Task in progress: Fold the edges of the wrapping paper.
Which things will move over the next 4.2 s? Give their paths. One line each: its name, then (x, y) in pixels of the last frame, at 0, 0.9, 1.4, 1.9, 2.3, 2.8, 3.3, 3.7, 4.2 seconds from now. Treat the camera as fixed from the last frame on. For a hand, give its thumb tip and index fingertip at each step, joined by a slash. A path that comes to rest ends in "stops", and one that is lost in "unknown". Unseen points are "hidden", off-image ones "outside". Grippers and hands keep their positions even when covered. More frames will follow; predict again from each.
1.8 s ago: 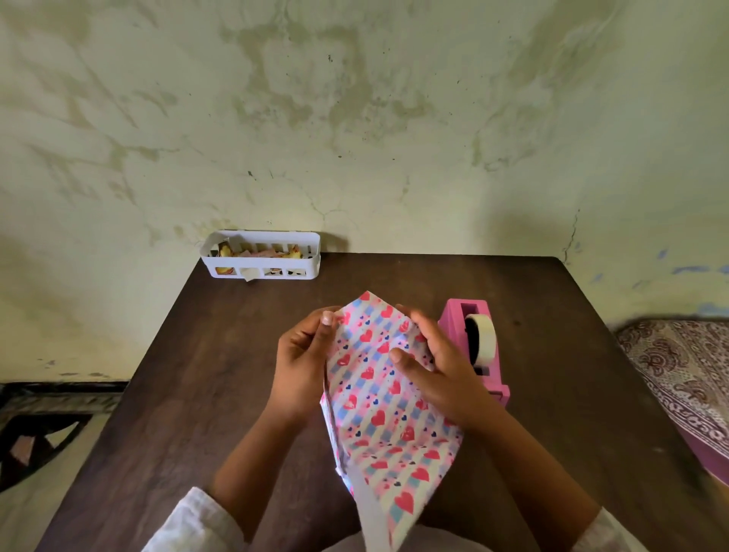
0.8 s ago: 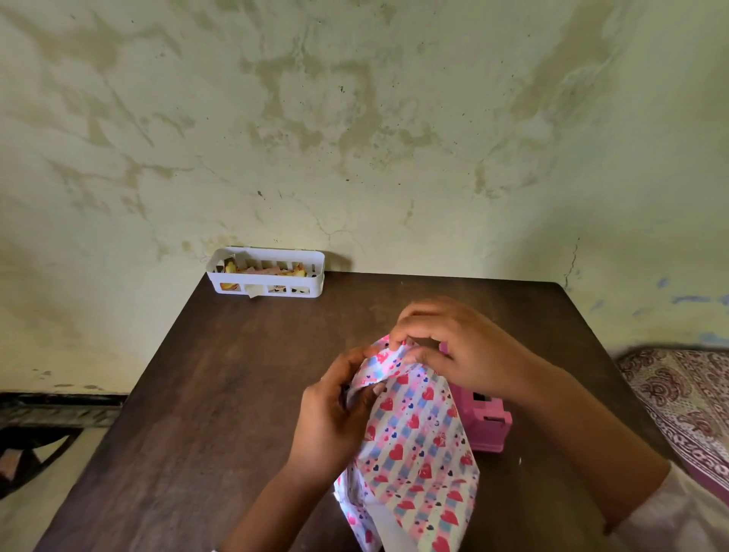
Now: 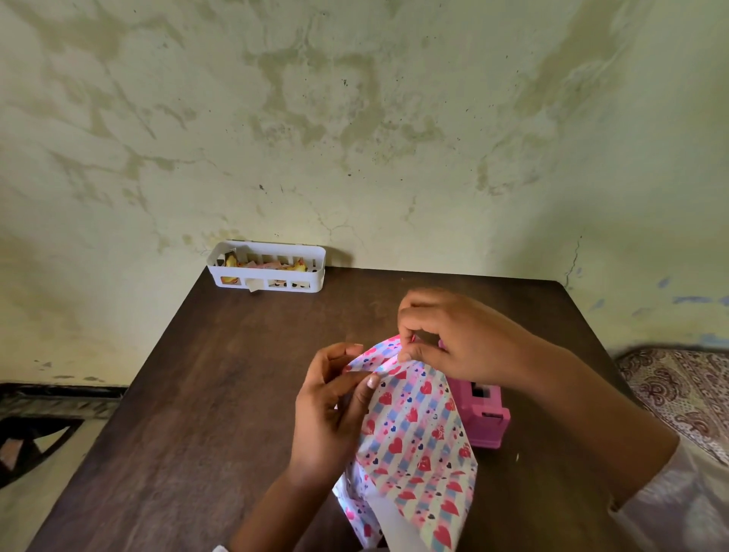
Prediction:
box wrapped in heart-patterned paper: (408, 442) (406, 447) (405, 442) (403, 444) (397, 449) (389, 455) (387, 434) stops
left hand: (377, 372)/(386, 374) (368, 374)/(374, 377) (365, 376)/(359, 359) (373, 374)/(362, 350) (361, 378)/(362, 358) (356, 379)/(361, 360) (360, 376)/(377, 358) (358, 452)/(369, 353) (369, 458)/(372, 348)
right hand: (398, 352)/(406, 346) (401, 366)/(399, 362) (394, 340)/(396, 317) (404, 344)/(398, 341) (405, 367)/(392, 356) (400, 390)/(390, 382) (405, 400)/(384, 375) (438, 379)/(380, 369) (427, 465)/(403, 375)

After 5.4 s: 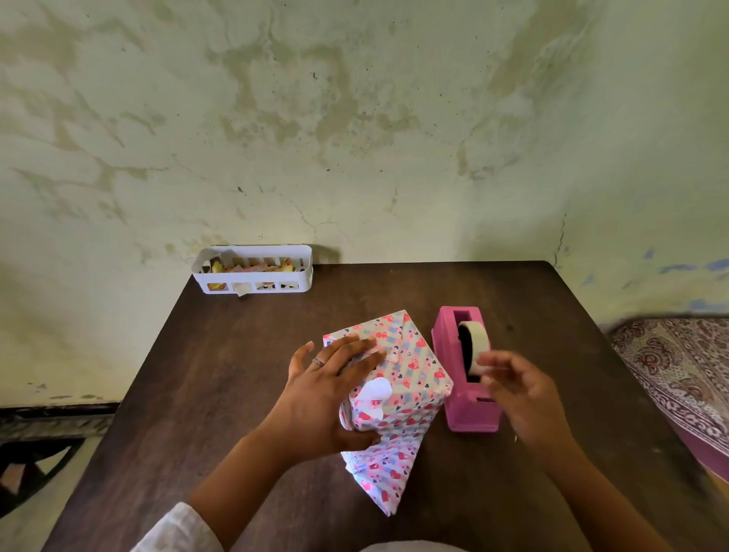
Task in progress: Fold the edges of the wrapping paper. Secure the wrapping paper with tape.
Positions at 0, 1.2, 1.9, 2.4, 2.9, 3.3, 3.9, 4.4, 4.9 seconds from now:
box wrapped in heart-patterned paper: (387, 401) (391, 400) (384, 385) (384, 385) (384, 385) (384, 385) (384, 385) (384, 385) (376, 399)
pink tape dispenser: (467, 368) (467, 368) (485, 372) (479, 379) (492, 387) (492, 387) (502, 388) (484, 396) (484, 396)
strip of clear tape: hidden hidden hidden hidden (507, 446) (503, 447) (547, 382) (463, 282) (467, 313)
left hand: (383, 431)/(383, 346) (390, 433)/(379, 337) (460, 434)/(453, 384) (492, 426)/(489, 411) (494, 431)/(489, 417) (485, 431)/(484, 415) (525, 432)/(518, 390) (447, 356)/(455, 316) (347, 350)/(322, 323)
right hand: (480, 380)/(478, 354) (496, 390)/(492, 393) (493, 392)/(487, 397) (502, 404)/(494, 406) (505, 461)/(495, 471) (510, 453)/(508, 472) (536, 415)/(536, 405) (444, 331)/(448, 297) (405, 365)/(445, 314)

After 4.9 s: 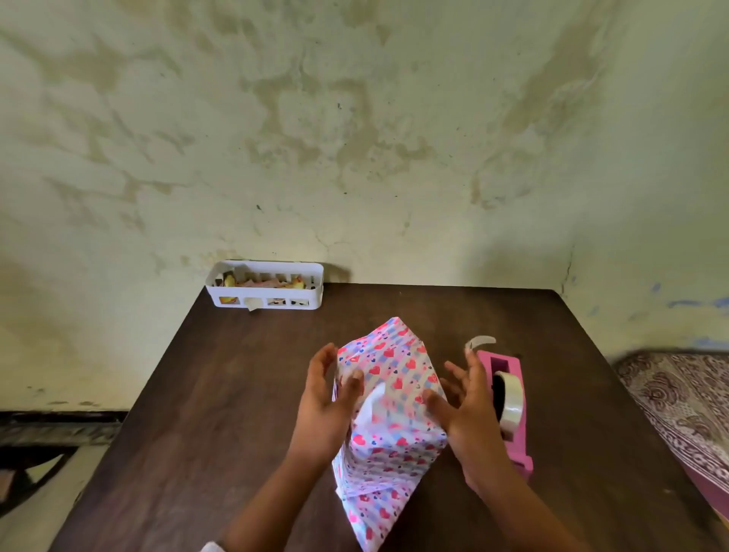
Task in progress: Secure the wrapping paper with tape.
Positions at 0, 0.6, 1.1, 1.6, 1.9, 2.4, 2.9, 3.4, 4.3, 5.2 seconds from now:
box wrapped in heart-patterned paper: (387, 423) (387, 434) (386, 437) (387, 443) (389, 444) (390, 445) (392, 445) (392, 443) (392, 443) (390, 437)
strip of clear tape: (481, 341) (422, 276) (412, 308) (399, 334) (392, 347) (396, 339) (394, 364) (388, 381) (386, 388) hidden
left hand: (362, 373)/(337, 344) (364, 377)/(361, 352) (360, 382)/(359, 355) (364, 384)/(372, 368) (363, 396)/(375, 375) (367, 424)/(382, 385) (365, 421)/(376, 381) (370, 427)/(376, 379) (367, 430)/(383, 389) (354, 413)/(351, 369)
right hand: (419, 390)/(459, 341) (395, 343)/(421, 281) (385, 381)/(406, 325) (394, 402)/(401, 341) (398, 400)/(396, 351) (402, 385)/(397, 358) (402, 376)/(404, 382) (394, 386)/(395, 399) (387, 389)/(426, 383) (451, 431)/(447, 422)

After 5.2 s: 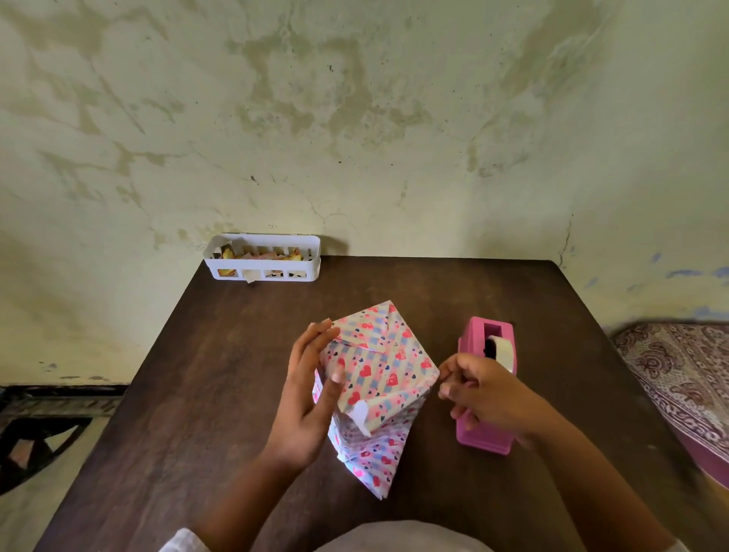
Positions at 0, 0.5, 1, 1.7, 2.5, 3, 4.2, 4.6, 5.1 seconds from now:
strip of clear tape: hidden hidden hidden hidden (507, 434) (516, 369) (395, 284) (392, 314) hidden
left hand: (342, 366)/(341, 328) (460, 380)/(473, 317) (532, 463)/(524, 413) (491, 420)/(486, 405) (491, 424)/(485, 404) (514, 407)/(507, 360) (389, 332)/(378, 295) (383, 335)/(375, 299) (319, 321)/(322, 309)
right hand: (439, 387)/(436, 379) (489, 394)/(484, 395) (512, 410)/(506, 417) (511, 404)/(504, 406) (517, 429)/(520, 443) (527, 368)/(521, 361) (391, 307)/(393, 274) (382, 317)/(402, 298) (436, 338)/(433, 341)

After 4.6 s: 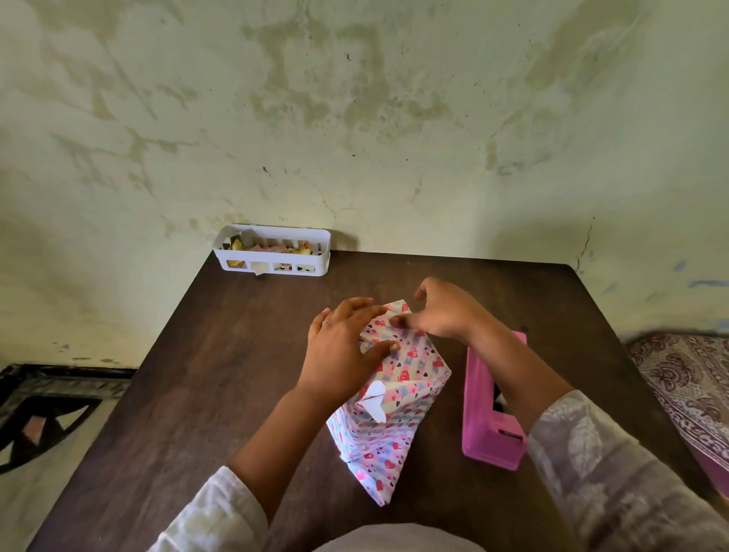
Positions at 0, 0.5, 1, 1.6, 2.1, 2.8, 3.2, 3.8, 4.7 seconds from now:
strip of clear tape: hidden hidden hidden hidden (510, 441) (543, 444) (540, 304) (361, 305) hidden
left hand: (391, 337)/(384, 299) (326, 320)/(329, 308) (346, 433)/(350, 429) (497, 435)/(500, 414) (499, 430)/(496, 411) (500, 432)/(501, 409) (598, 395)/(581, 344) (341, 319)/(335, 305) (325, 325)/(326, 316)
right hand: (391, 318)/(412, 299) (446, 342)/(442, 345) (481, 402)/(477, 400) (514, 414)/(508, 422) (507, 444)/(500, 447) (555, 450)/(547, 452) (515, 342)/(528, 309) (365, 311)/(365, 292) (415, 324)/(415, 321)

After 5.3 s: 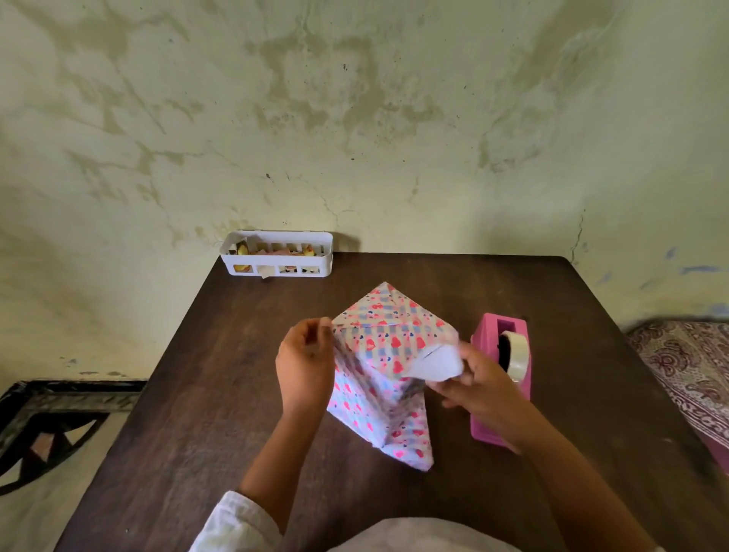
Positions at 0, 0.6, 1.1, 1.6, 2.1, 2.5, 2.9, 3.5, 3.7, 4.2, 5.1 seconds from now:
box wrapped in heart-patterned paper: (390, 370) (389, 377) (405, 385) (409, 394) (408, 390) (410, 386) (419, 377) (417, 367) (418, 361) stops
left hand: (322, 320)/(332, 321) (383, 376)/(345, 318) (381, 351)/(355, 310) (385, 344)/(377, 326) (380, 342)/(378, 332) (378, 321)/(380, 320) (437, 389)/(393, 309) (424, 372)/(395, 300) (433, 373)/(400, 290) (436, 376)/(402, 299) (460, 369)/(426, 290)
right hand: (423, 378)/(429, 355) (424, 316)/(419, 312) (404, 311)/(403, 317) (423, 327)/(416, 309) (440, 361)/(426, 335) (438, 356)/(423, 335) (445, 337)/(435, 323) (428, 327)/(431, 305) (435, 327)/(434, 306) (456, 340)/(444, 323) (464, 362)/(459, 344)

